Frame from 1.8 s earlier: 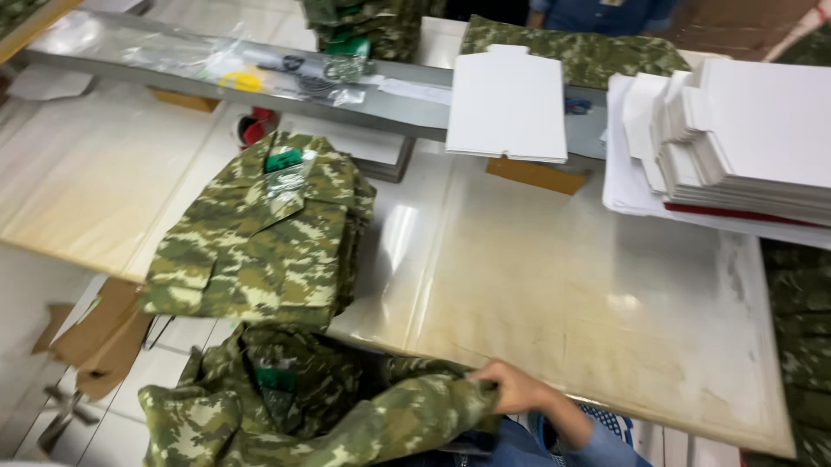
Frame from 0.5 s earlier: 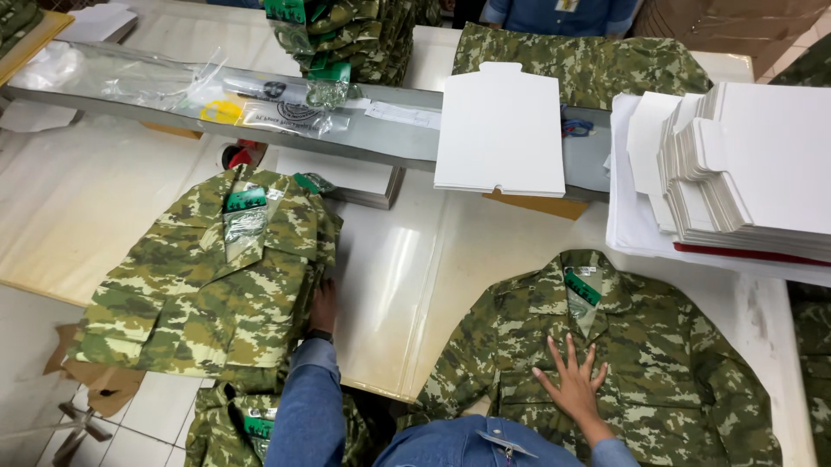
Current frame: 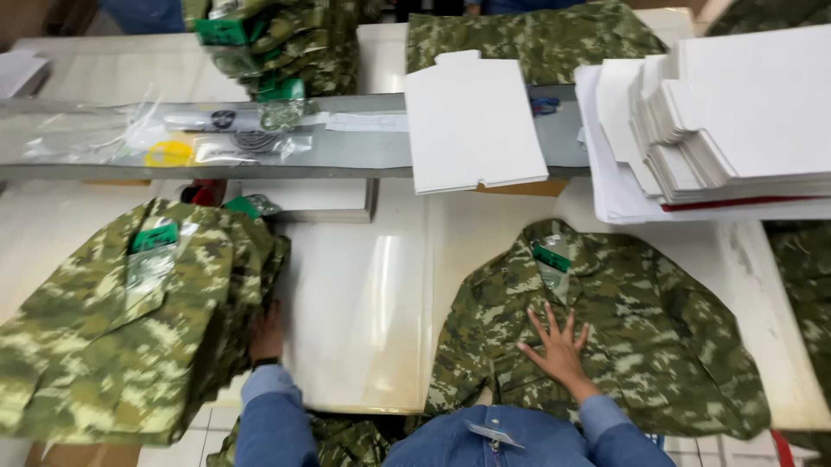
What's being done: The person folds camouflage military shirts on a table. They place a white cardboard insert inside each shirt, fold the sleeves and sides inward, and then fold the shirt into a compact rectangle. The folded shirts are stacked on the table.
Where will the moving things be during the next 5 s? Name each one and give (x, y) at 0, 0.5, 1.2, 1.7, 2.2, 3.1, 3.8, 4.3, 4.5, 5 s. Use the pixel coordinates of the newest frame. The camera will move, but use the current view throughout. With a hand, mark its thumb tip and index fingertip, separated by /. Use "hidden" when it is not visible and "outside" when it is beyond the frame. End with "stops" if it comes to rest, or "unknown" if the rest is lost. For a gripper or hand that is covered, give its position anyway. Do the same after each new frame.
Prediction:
camouflage shirt: (578, 337) (575, 330) (528, 357) (632, 417) outside (530, 329) (579, 329) (556, 323) stops
white cardboard insert: (760, 101) (760, 101) (760, 101) (760, 101) (760, 101) (760, 101) (760, 101) (783, 87) (790, 90) (758, 105)
stack of camouflage shirts: (136, 318) (275, 309) stops
left hand: (273, 334)/(276, 305) (431, 350)/(428, 349) (442, 310)/(429, 301) (463, 310)/(460, 321) (665, 191)/(697, 207) (418, 402)/(411, 374) (447, 356)/(430, 330) (435, 355)/(420, 331) (434, 355)/(419, 330) (420, 345)/(411, 330)
right hand: (518, 350)/(527, 317) (496, 351)/(509, 316) (567, 314)/(571, 303) (830, 391)/(816, 380) outside (692, 363)/(721, 363) (642, 290)/(643, 281) (703, 158)/(725, 143) (717, 152)/(728, 143) (706, 219)/(709, 209)

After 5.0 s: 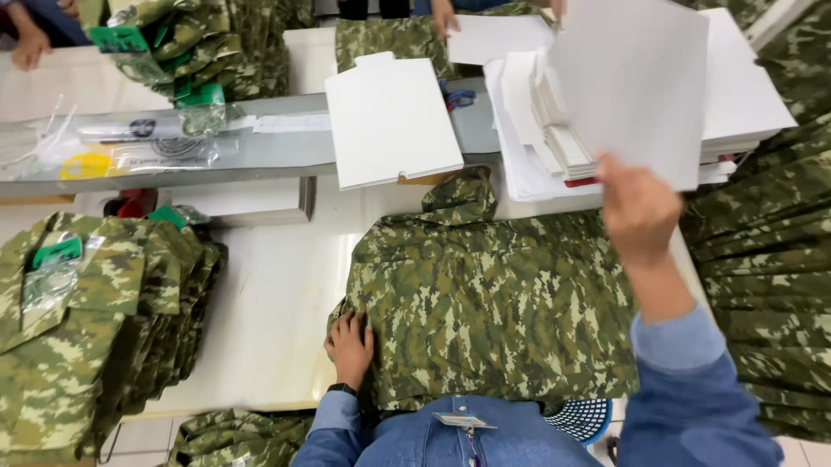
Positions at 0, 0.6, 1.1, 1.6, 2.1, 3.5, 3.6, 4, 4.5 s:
camouflage shirt: (487, 305) (520, 301) (505, 304) (507, 308) (511, 301) (519, 320) (521, 318) (517, 325) (508, 324)
white cardboard insert: (632, 88) (444, 316) (433, 334) (427, 333) (413, 335) (423, 360) stops
left hand: (369, 336)/(361, 322) (341, 332)/(330, 330) (337, 332)/(334, 332) (339, 334)/(334, 331) (382, 339)/(374, 313) (389, 349)/(390, 314) (393, 356)/(392, 314) (400, 361)/(391, 329) (400, 359)/(402, 324)
right hand: (592, 191)/(597, 183) (493, 309)/(520, 293) (494, 319)/(493, 314) (485, 325)/(483, 324) (464, 327)/(477, 301) (586, 262)/(580, 254) (618, 274)/(616, 274) (576, 277)/(567, 260) (525, 348)/(530, 338)

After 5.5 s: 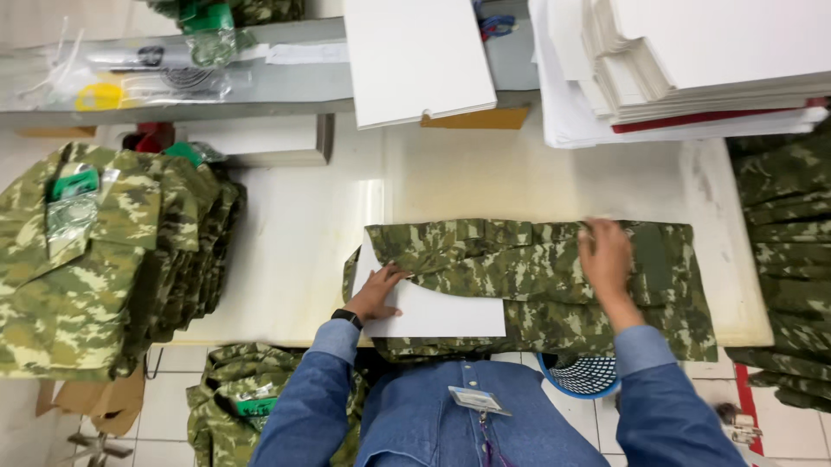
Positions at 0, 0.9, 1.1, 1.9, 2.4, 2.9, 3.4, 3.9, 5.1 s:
camouflage shirt: (526, 279) (528, 284) (534, 286) (522, 277) (511, 274) (525, 275) (526, 269) (517, 260) (512, 271)
left hand: (405, 323)/(407, 286) (396, 341)/(407, 281) (398, 338)/(409, 280) (417, 310)/(408, 308) (404, 301)/(405, 294) (402, 294)/(400, 284) (406, 291)/(402, 294) (402, 287)/(404, 287) (404, 285)/(394, 288)
right hand: (577, 253)/(581, 239) (467, 381)/(473, 373) (458, 367)/(470, 358) (474, 275)/(468, 280) (530, 244)/(517, 216) (723, 292)/(710, 292) (702, 299)/(691, 292) (539, 169)/(549, 173) (413, 288)/(408, 273)

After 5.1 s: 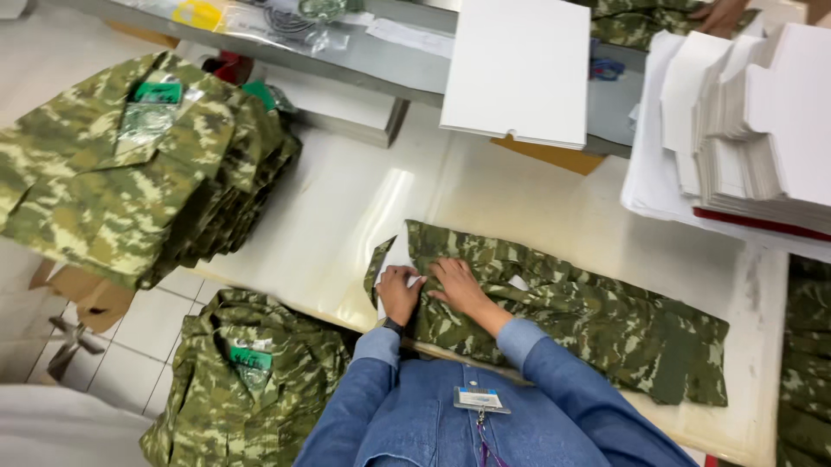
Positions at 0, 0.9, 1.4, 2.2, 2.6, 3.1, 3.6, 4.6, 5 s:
camouflage shirt: (539, 309) (536, 306) (530, 306) (517, 306) (498, 302) (494, 304) (506, 305) (532, 310) (532, 307)
left hand: (426, 286)/(415, 285) (428, 277)/(418, 277) (428, 278)/(419, 275) (430, 278)/(419, 279) (426, 280)/(404, 271) (426, 282)/(411, 279) (427, 284)/(415, 275) (448, 297)/(469, 293) (458, 319)/(457, 308)
right hand: (436, 292)/(435, 276) (433, 275)/(435, 277) (579, 156)/(584, 149) (462, 246)/(456, 233) (418, 285)/(409, 276) (418, 281)/(407, 279) (419, 280)/(421, 279) (649, 343)/(655, 356) (621, 354)/(638, 340)

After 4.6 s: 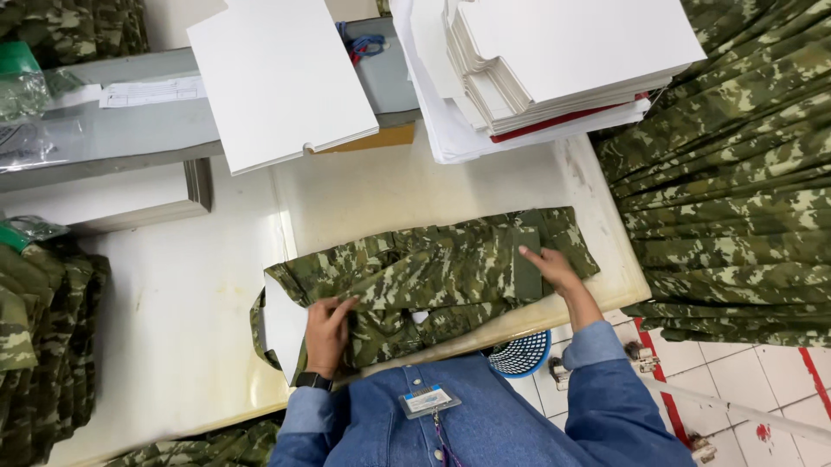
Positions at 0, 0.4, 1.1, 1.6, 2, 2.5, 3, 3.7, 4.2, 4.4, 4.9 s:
camouflage shirt: (422, 285) (419, 284) (408, 261) (349, 281) (330, 270) (338, 254) (362, 280) (371, 279) (368, 282) (367, 276) (372, 281)
white cardboard insert: (284, 324) (273, 327) (259, 258) hidden hidden hidden hidden hidden hidden hidden hidden
left hand: (342, 321)/(357, 307) (356, 340)/(354, 328) (386, 301)/(388, 299) (374, 360)/(367, 338) (333, 330)/(335, 350) (336, 310)/(330, 314) (300, 253)/(296, 266) (301, 250)/(316, 252) (315, 238)/(287, 241) (330, 258)/(280, 230) (339, 275)/(317, 252)
right hand: (523, 257)/(535, 262) (509, 277)/(516, 258) (548, 264)/(549, 263) (290, 247)/(309, 232) (393, 301)/(401, 266) (403, 273)/(416, 283) (360, 225)/(386, 222) (379, 239)/(378, 222) (396, 267)/(395, 256) (382, 215)/(385, 188) (373, 246)/(367, 222)

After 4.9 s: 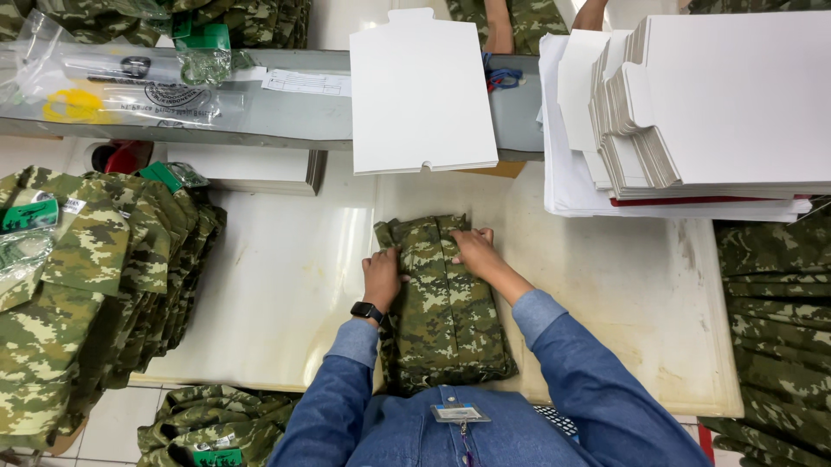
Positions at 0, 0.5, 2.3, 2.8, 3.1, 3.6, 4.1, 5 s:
camouflage shirt: (441, 301) (466, 306) (457, 323) (458, 321) (453, 320) (457, 328) (459, 332) (451, 323)
white cardboard insert: hidden (417, 255) (393, 283) (396, 277) (397, 274) hidden hidden (388, 298)
left hand: (413, 286)/(399, 259) (438, 307)/(425, 293) (423, 309)/(413, 284) (421, 283)/(398, 283) (408, 276)/(401, 286) (408, 282)/(405, 286) (408, 282)/(405, 287) (391, 355)/(384, 341)
right hand: (452, 267)/(452, 243) (440, 264)/(441, 260) (510, 138)/(476, 119) (473, 141)/(456, 130) (456, 183)/(451, 172) (394, 276)/(394, 271) (403, 272)/(395, 269) (445, 144)/(451, 129)

